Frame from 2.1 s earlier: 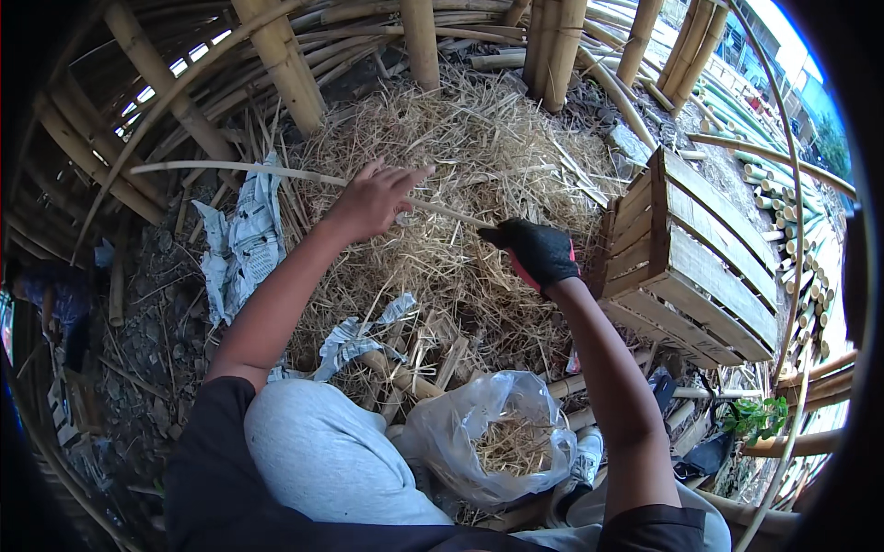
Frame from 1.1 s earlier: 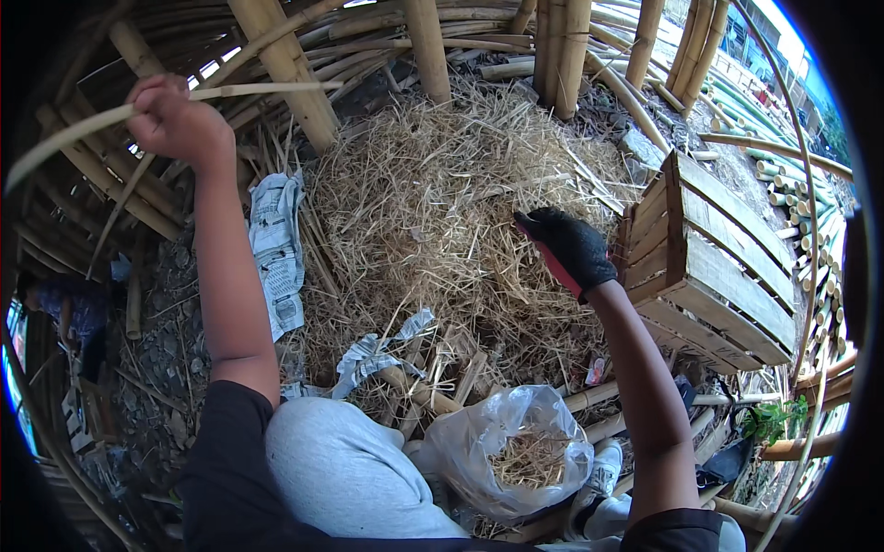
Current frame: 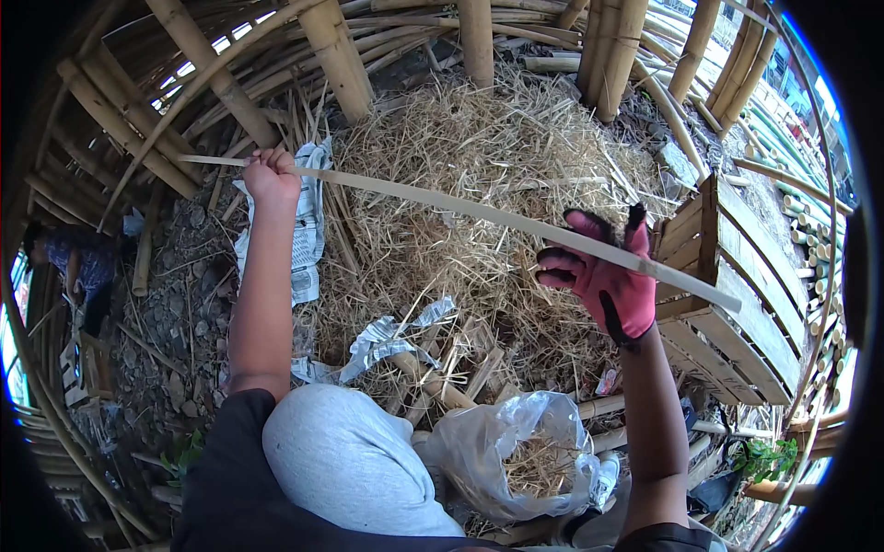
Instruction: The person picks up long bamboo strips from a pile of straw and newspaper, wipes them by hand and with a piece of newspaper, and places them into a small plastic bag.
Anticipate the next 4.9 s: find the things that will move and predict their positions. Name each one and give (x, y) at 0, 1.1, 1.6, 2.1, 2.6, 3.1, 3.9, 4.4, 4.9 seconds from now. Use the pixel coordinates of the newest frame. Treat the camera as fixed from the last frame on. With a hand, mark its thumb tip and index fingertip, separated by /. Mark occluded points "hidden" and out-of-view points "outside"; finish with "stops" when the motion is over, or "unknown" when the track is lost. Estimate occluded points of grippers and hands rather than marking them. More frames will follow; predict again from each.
long thin bamboo strip: (428, 197) (358, 221) (357, 232) (282, 180) (320, 244) stops
clear plastic bag: (514, 455) (514, 455) (514, 455) (514, 455) (514, 455) (504, 435) (521, 393) (509, 381) (508, 373)
left hand: (249, 145)/(252, 149) (337, 175)/(337, 170) (370, 234)/(370, 225) (297, 181)/(291, 179) (408, 275)/(402, 259) (476, 419)/(428, 432) (460, 393)/(473, 369) (446, 345)/(445, 346) (452, 342)/(468, 352)
right hand: (638, 214)/(562, 214) (464, 326)/(461, 340) (455, 321)/(459, 358) (475, 309)/(474, 352) (528, 330)/(535, 329) (519, 360)/(527, 375) (490, 405)/(498, 386) (489, 408)/(499, 377) (476, 399)/(494, 377)

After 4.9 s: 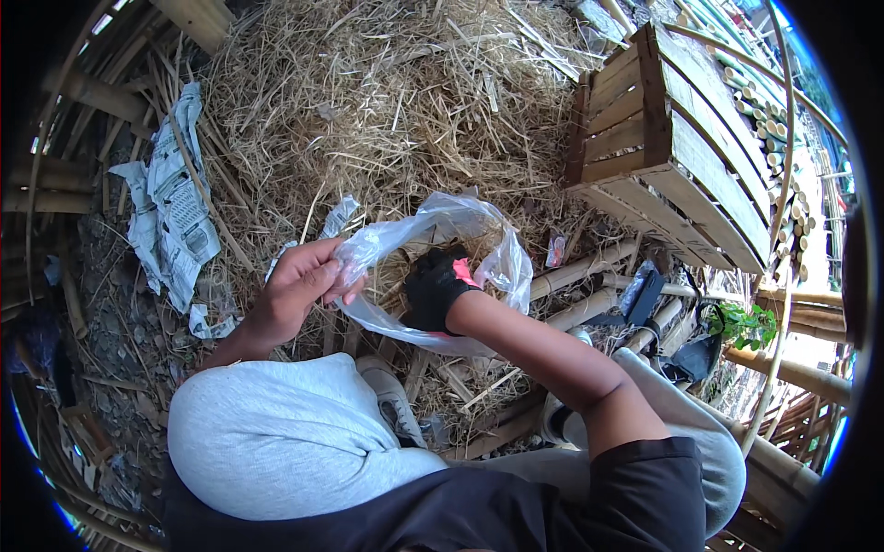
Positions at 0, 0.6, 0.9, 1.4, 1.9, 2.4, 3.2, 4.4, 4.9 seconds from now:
clear plastic bag: (435, 276) (462, 294) (423, 301) (459, 281) (466, 266) (472, 270) (472, 275) stops
large handful of straw shavings: hidden hidden hidden hidden hidden hidden (487, 161) (567, 88) (585, 51)
left hand: (342, 260)/(374, 263) (363, 302)/(373, 312) (367, 310)/(376, 314) (365, 294)/(374, 300) (358, 234)/(370, 240) (370, 267)/(377, 277) (383, 268)/(385, 277) (372, 280)/(379, 286) (358, 272)/(373, 276)
right hand: (415, 306)/(430, 274) (348, 149)/(349, 77) (366, 165)/(346, 142) (468, 11)/(470, 26) (614, 50)/(607, 35) (553, 99)/(557, 95) (473, 209)/(486, 182) (563, 90)/(567, 82) (590, 42)/(583, 38)

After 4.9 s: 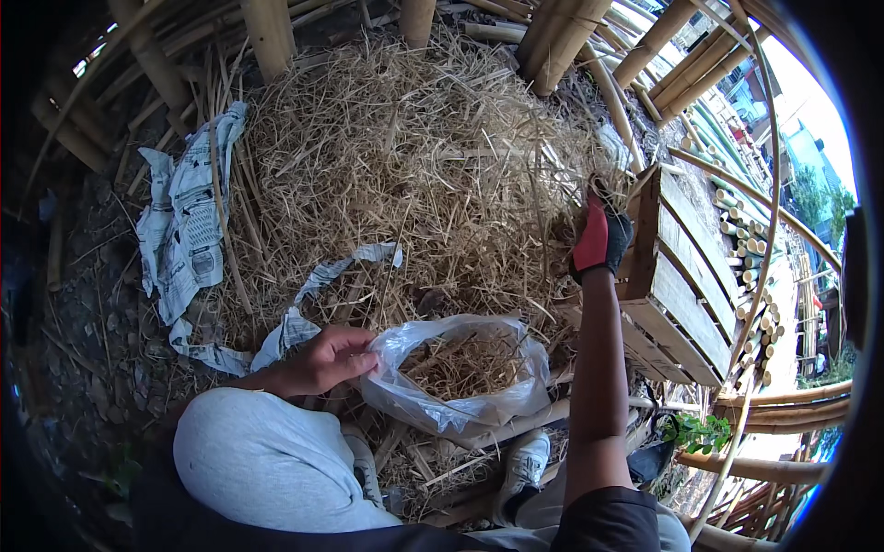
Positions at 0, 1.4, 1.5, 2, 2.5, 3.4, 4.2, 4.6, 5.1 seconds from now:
clear plastic bag: (456, 375) (347, 264) (348, 263) (349, 268) (368, 273) (406, 267) (345, 297) (349, 292) (340, 287)
large handful of straw shavings: (587, 193) (576, 182) (612, 175) (569, 197) (465, 266) (589, 227) (424, 202) (359, 272) (346, 277)
left hand: (370, 356)/(379, 361) (296, 255)/(310, 247) (300, 253)/(311, 238) (312, 268)/(327, 245) (327, 285)/(340, 268) (375, 266)/(384, 254) (320, 232)/(346, 227) (291, 217)/(311, 221) (269, 229)/(296, 221)
right hand: (593, 187)/(588, 180) (556, 193)/(561, 194) (597, 179)/(601, 169) (573, 185)/(567, 186) (424, 270)/(469, 260) (569, 249)/(573, 241) (468, 253)/(456, 215) (357, 295)/(356, 280) (357, 300)/(357, 290)

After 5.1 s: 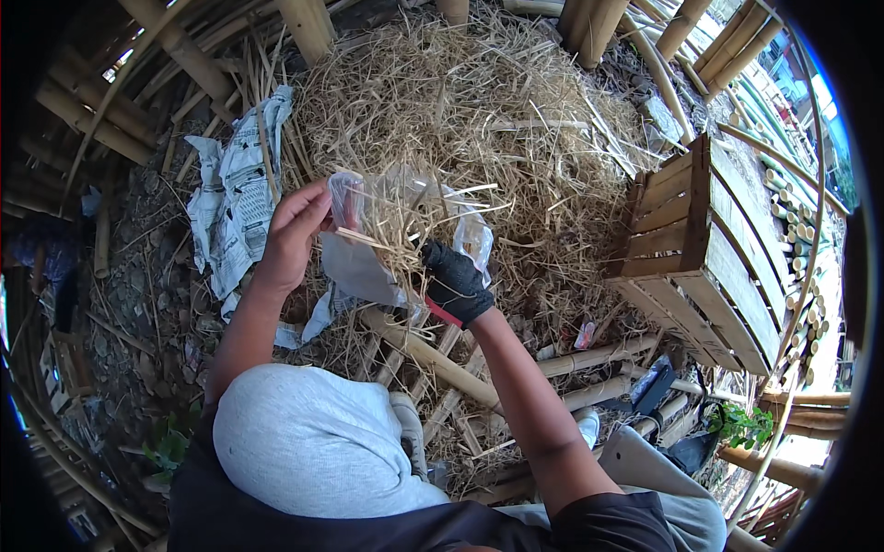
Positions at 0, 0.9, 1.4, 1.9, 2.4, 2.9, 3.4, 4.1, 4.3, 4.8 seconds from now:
clear plastic bag: (401, 246) (418, 265) (412, 236) (411, 255) (391, 262) (397, 237) (387, 252) (405, 236) (405, 241) (415, 242)
large handful of straw shavings: (407, 241) (448, 261) hidden hidden hidden hidden hidden hidden hidden hidden
left hand: (328, 188)/(356, 182) (412, 307)/(423, 313) (359, 230)/(382, 227) (373, 260)/(393, 262) (339, 225)/(362, 221) (352, 226)/(373, 229) (405, 312)/(428, 272) (343, 241)/(362, 224) (361, 252)/(378, 236) (381, 267)/(391, 268)
right hand: (418, 264)/(418, 254) (372, 267)/(381, 257) (414, 275)/(433, 245) (503, 161)/(497, 184) (365, 242)/(362, 220) (378, 288)/(380, 279) (365, 276)/(371, 258) (551, 252)/(484, 233) (583, 199)/(571, 194) (516, 205)/(519, 203)

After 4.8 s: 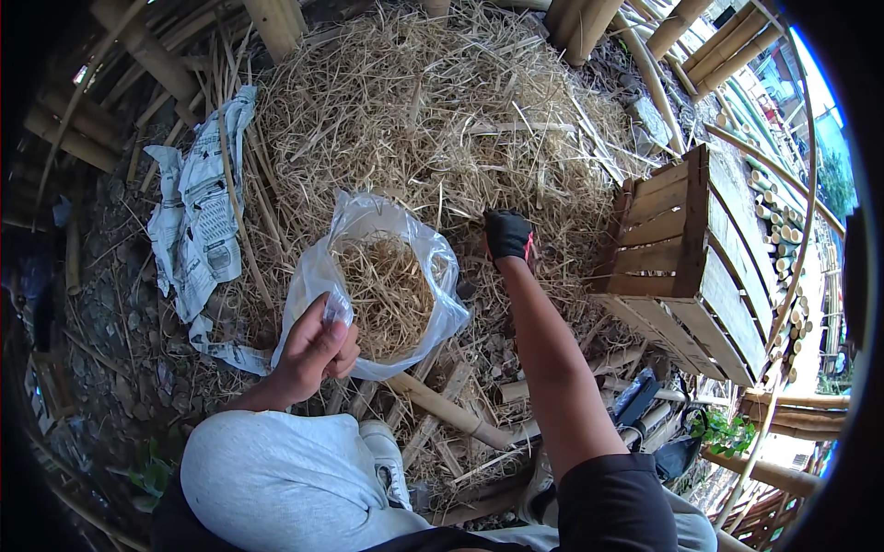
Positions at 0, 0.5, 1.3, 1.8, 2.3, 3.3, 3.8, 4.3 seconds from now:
clear plastic bag: (376, 287) (379, 290) (344, 286) (359, 302) (333, 296) (379, 288) (374, 286) (366, 292)
handful of straw shavings: (497, 214) (576, 183) (393, 193) (377, 261) hidden hidden hidden hidden
left hand: (338, 320)/(350, 317) (348, 321)/(361, 315) (284, 255)/(298, 255) (292, 289)/(308, 285) (254, 280)/(276, 261) (331, 300)/(343, 289) (349, 312)/(357, 311) (350, 314)/(359, 313)
right hand: (488, 217)/(491, 214) (576, 174)/(562, 165) (399, 192)/(402, 160) (334, 298)/(336, 298) (439, 262)/(422, 233) (493, 229)/(527, 203) (512, 207)/(518, 206) (540, 217)/(538, 210)

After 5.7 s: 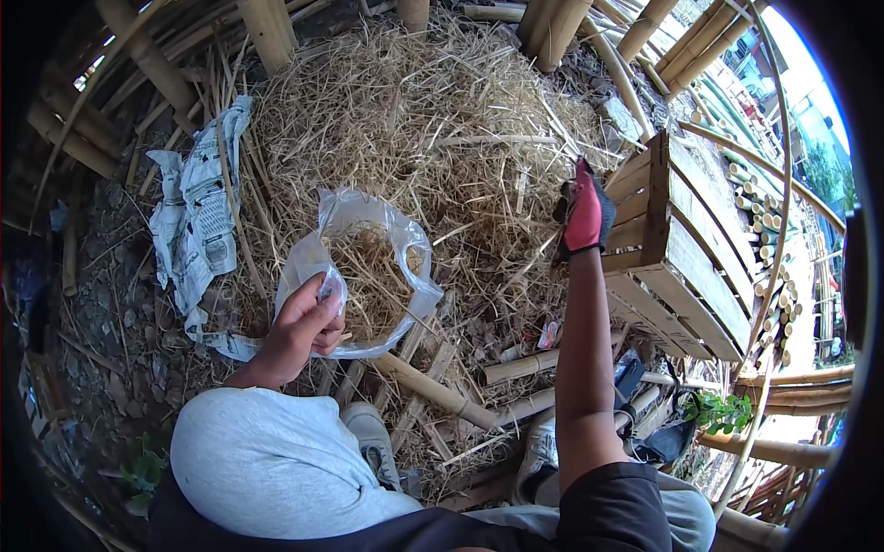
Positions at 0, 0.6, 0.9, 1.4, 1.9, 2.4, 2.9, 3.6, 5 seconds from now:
clear plastic bag: (362, 276) (352, 278) (347, 279) (354, 290) (366, 274) (357, 264) (357, 263) (349, 254) (319, 261)
handful of straw shavings: hidden hidden hidden (431, 298) (506, 240) (461, 262) (441, 295) (534, 227) (338, 247)
right hand: (584, 172)/(578, 166) (441, 274)/(429, 268) (427, 289)/(435, 282) (430, 307)/(422, 296) (493, 252)/(491, 239) (464, 264)/(463, 253) (434, 303)/(427, 288) (524, 220)/(518, 222) (320, 281)/(325, 268)

